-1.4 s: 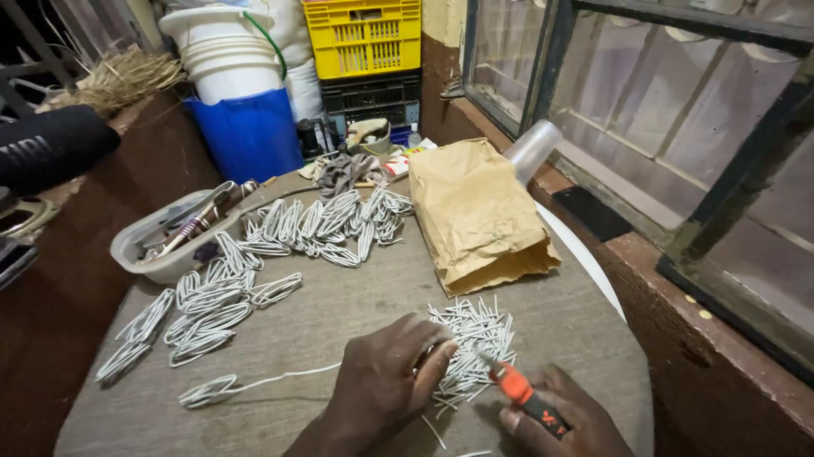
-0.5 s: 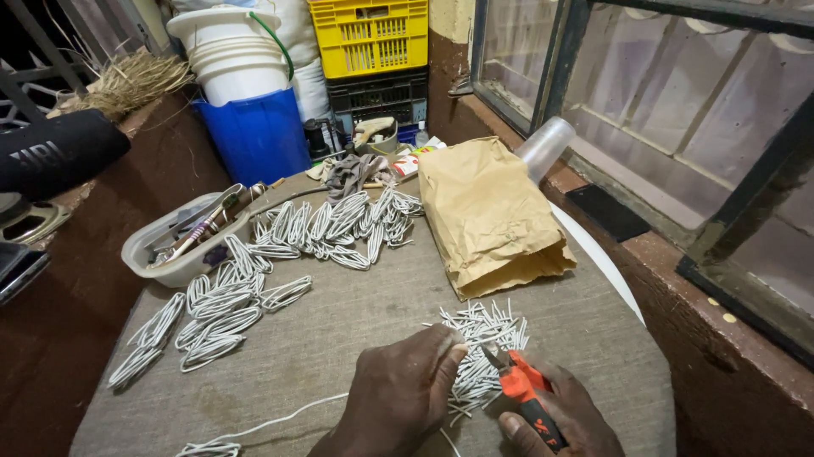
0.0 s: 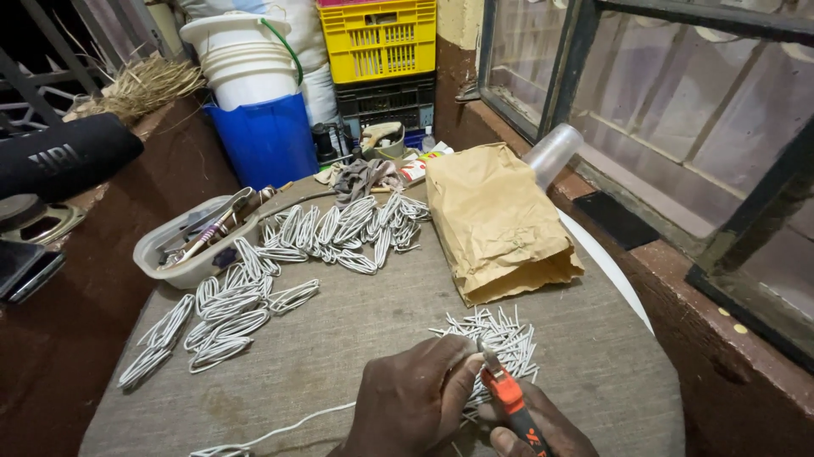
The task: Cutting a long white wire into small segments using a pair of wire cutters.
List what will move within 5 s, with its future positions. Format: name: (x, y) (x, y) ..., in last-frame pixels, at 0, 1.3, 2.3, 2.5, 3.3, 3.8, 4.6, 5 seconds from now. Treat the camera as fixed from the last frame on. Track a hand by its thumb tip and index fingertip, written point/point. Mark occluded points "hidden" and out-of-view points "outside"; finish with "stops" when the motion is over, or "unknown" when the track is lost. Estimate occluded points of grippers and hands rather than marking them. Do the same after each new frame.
orange and black wire cutters: (507, 394) (553, 366) (515, 383) (510, 373) (517, 359) (519, 366) (521, 388) (506, 385)
long white wire with coiled end: (239, 448) (273, 424) (243, 441) (248, 447) (250, 419) (267, 407) (289, 443) (275, 440)
left hand: (475, 359)/(468, 362) (459, 363)/(462, 341) (439, 352)/(439, 326) (445, 358)/(443, 331) (443, 355)/(445, 337) (450, 354)/(444, 351) (445, 356)/(441, 351) (458, 369)/(454, 374)
right hand: (501, 434)/(489, 387) (524, 379)/(528, 352) (504, 413)/(486, 369) (491, 397)/(498, 403) (488, 372)/(491, 355) (498, 375)/(499, 360) (500, 413)/(498, 420) (487, 407)/(472, 357)

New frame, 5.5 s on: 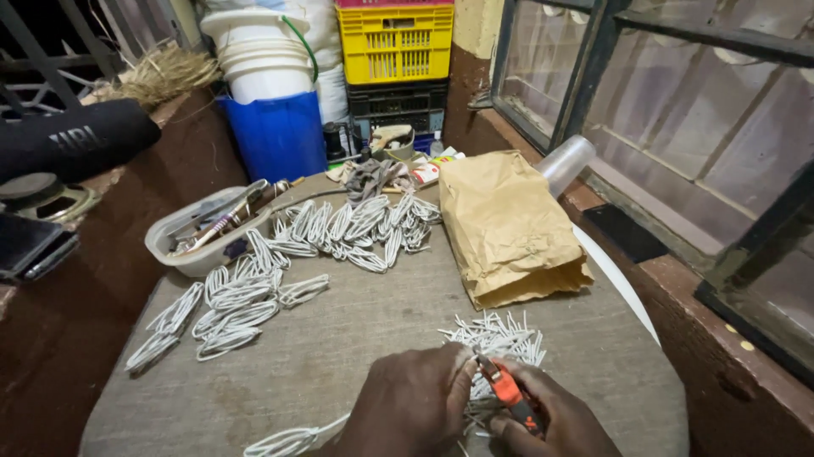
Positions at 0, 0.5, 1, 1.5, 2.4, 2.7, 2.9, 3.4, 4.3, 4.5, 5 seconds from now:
orange and black wire cutters: (509, 391) (508, 387) (504, 381) (521, 363) (526, 367) (522, 371) (525, 365) (519, 380) (503, 380) (502, 377) (509, 376)
long white wire with coiled end: (287, 442) (291, 444) (282, 444) (298, 415) (310, 394) (313, 398) (307, 396) (297, 378) (306, 406) (307, 412) (313, 415)
left hand: (473, 371)/(454, 379) (473, 362)/(451, 372) (464, 360)/(447, 371) (459, 354)/(452, 340) (455, 355)/(460, 333) (457, 358)/(456, 365) (456, 356)/(459, 335) (446, 363)/(450, 342) (450, 349)/(449, 335) (458, 351)/(461, 337) (464, 358)/(468, 342)
right hand: (489, 422)/(492, 361) (491, 403)/(490, 397) (485, 401)/(485, 369) (500, 381)/(505, 353) (510, 391)/(490, 389) (522, 414)/(480, 404) (517, 398)/(489, 392) (516, 417)/(489, 390) (488, 414)/(475, 378) (487, 409)/(478, 367) (489, 397)/(484, 364)

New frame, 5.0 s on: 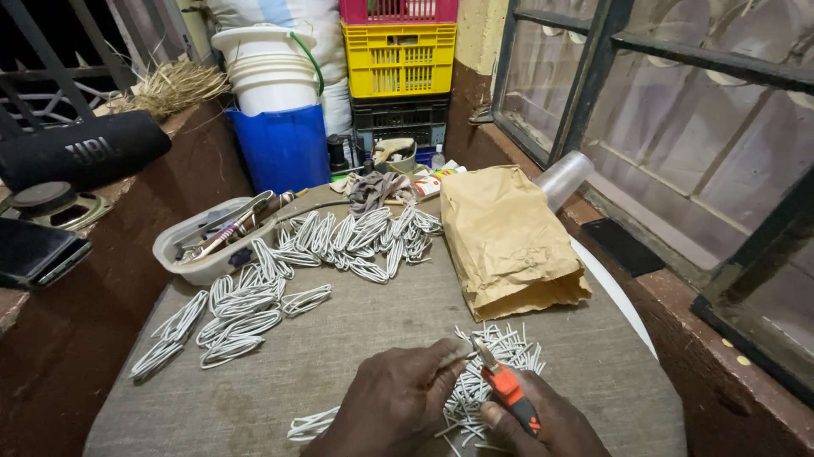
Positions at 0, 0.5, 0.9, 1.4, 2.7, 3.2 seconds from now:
long white wire with coiled end: (314, 424) (324, 404) (336, 407) (337, 417) (332, 437) (336, 436)
left hand: (463, 368)/(466, 353) (466, 361)/(459, 365) (457, 361)/(460, 370) (453, 367)/(442, 379) (465, 377)/(450, 382) (465, 374)/(456, 375)
right hand: (487, 408)/(483, 376) (492, 392)/(493, 375) (509, 385)/(476, 426) (492, 429)/(495, 434) (479, 406)/(472, 370) (481, 407)/(476, 384)

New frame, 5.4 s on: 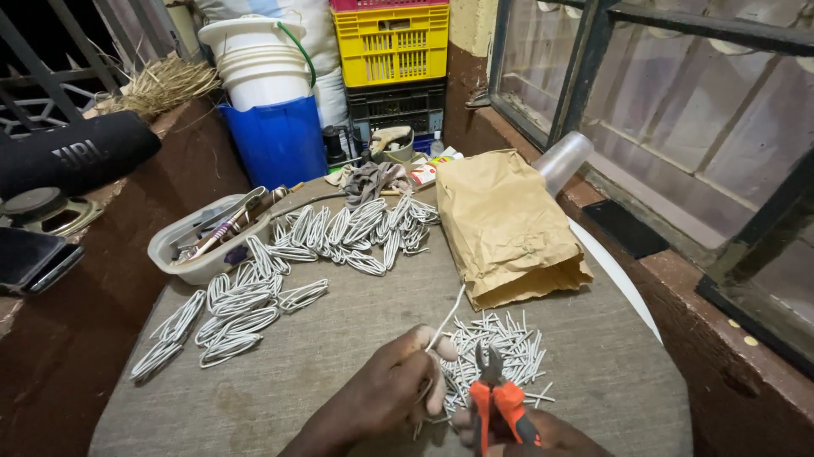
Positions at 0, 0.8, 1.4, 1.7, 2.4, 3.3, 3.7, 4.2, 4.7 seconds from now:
orange and black wire cutters: (496, 397) (504, 390) (512, 395) (505, 383) (517, 373) (498, 388) (497, 389) (498, 410) (501, 399)
long white wire with coiled end: (432, 345) (455, 353) (455, 372) (458, 362) (444, 349) (459, 358) (456, 362) (459, 372) (442, 356)
left hand: (428, 357)/(455, 362) (456, 362)/(438, 388) (467, 380)/(444, 404) (459, 371)/(453, 381) (443, 354)/(444, 360) (459, 373)/(443, 390) (460, 372)/(438, 388) (472, 387)/(464, 393) (458, 362)/(430, 390)
right hand: (498, 449)/(472, 399) (495, 422)/(483, 360) (491, 419)/(490, 382) (497, 415)/(489, 364) (499, 399)/(488, 385) (485, 416)/(482, 356) (482, 414)/(491, 383) (483, 435)/(482, 439) (491, 427)/(480, 399)

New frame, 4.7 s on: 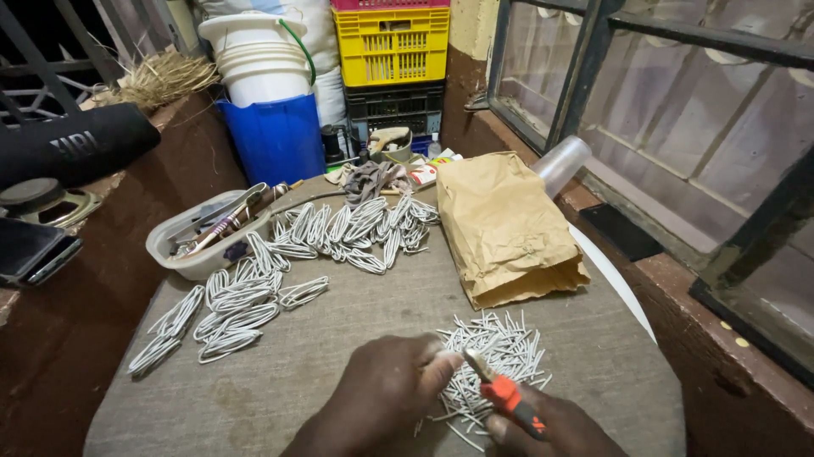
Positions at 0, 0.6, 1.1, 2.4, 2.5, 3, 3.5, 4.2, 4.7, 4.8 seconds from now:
orange and black wire cutters: (504, 395) (499, 390) (494, 415) stops
long white wire with coiled end: (445, 353) (452, 354) (433, 357) (486, 377) (480, 378) (496, 384) (499, 382) (492, 387) (493, 397) (519, 407)
left hand: (461, 359)/(432, 386) (461, 348)/(474, 378) (425, 338)/(470, 338) (453, 335)/(454, 352) (447, 329)/(450, 351) (467, 368)/(478, 351) (482, 407)/(465, 390) (477, 382)/(454, 380) (475, 382)/(463, 379) (474, 389)/(465, 382)
right hand: (491, 424)/(480, 397) (512, 437)/(486, 431) (505, 454)/outside (520, 351)/(508, 364) (507, 365)/(495, 368) (499, 389)/(489, 388) (507, 387)/(493, 370) (513, 395)/(497, 384) (498, 379)/(501, 399) (520, 357)/(518, 387)

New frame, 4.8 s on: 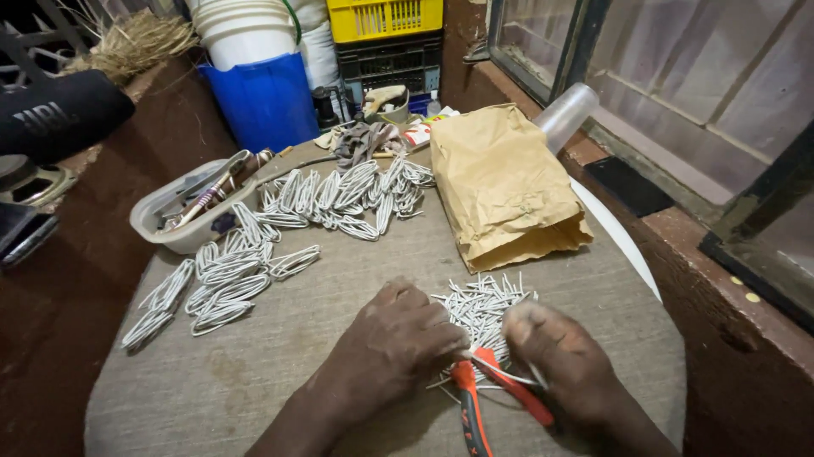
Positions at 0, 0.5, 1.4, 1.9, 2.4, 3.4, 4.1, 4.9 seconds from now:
long white wire with coiled end: (511, 372) (528, 336) (508, 342) (503, 352) (520, 355) (493, 352) (505, 373) (511, 361)
left hand: (464, 356)/(455, 349) (478, 373)/(484, 339) (490, 348)/(454, 356) (481, 348)/(457, 360) (463, 369)/(428, 340) (478, 353)/(446, 332) (463, 370)/(453, 364) (481, 375)/(478, 380)
right hand: (513, 322)/(511, 352) (543, 293)/(529, 291) (524, 324)/(510, 336) (521, 333)/(502, 361) (518, 363)/(510, 369) (513, 350)/(519, 389) (519, 325)/(527, 360) (507, 318)/(511, 349)

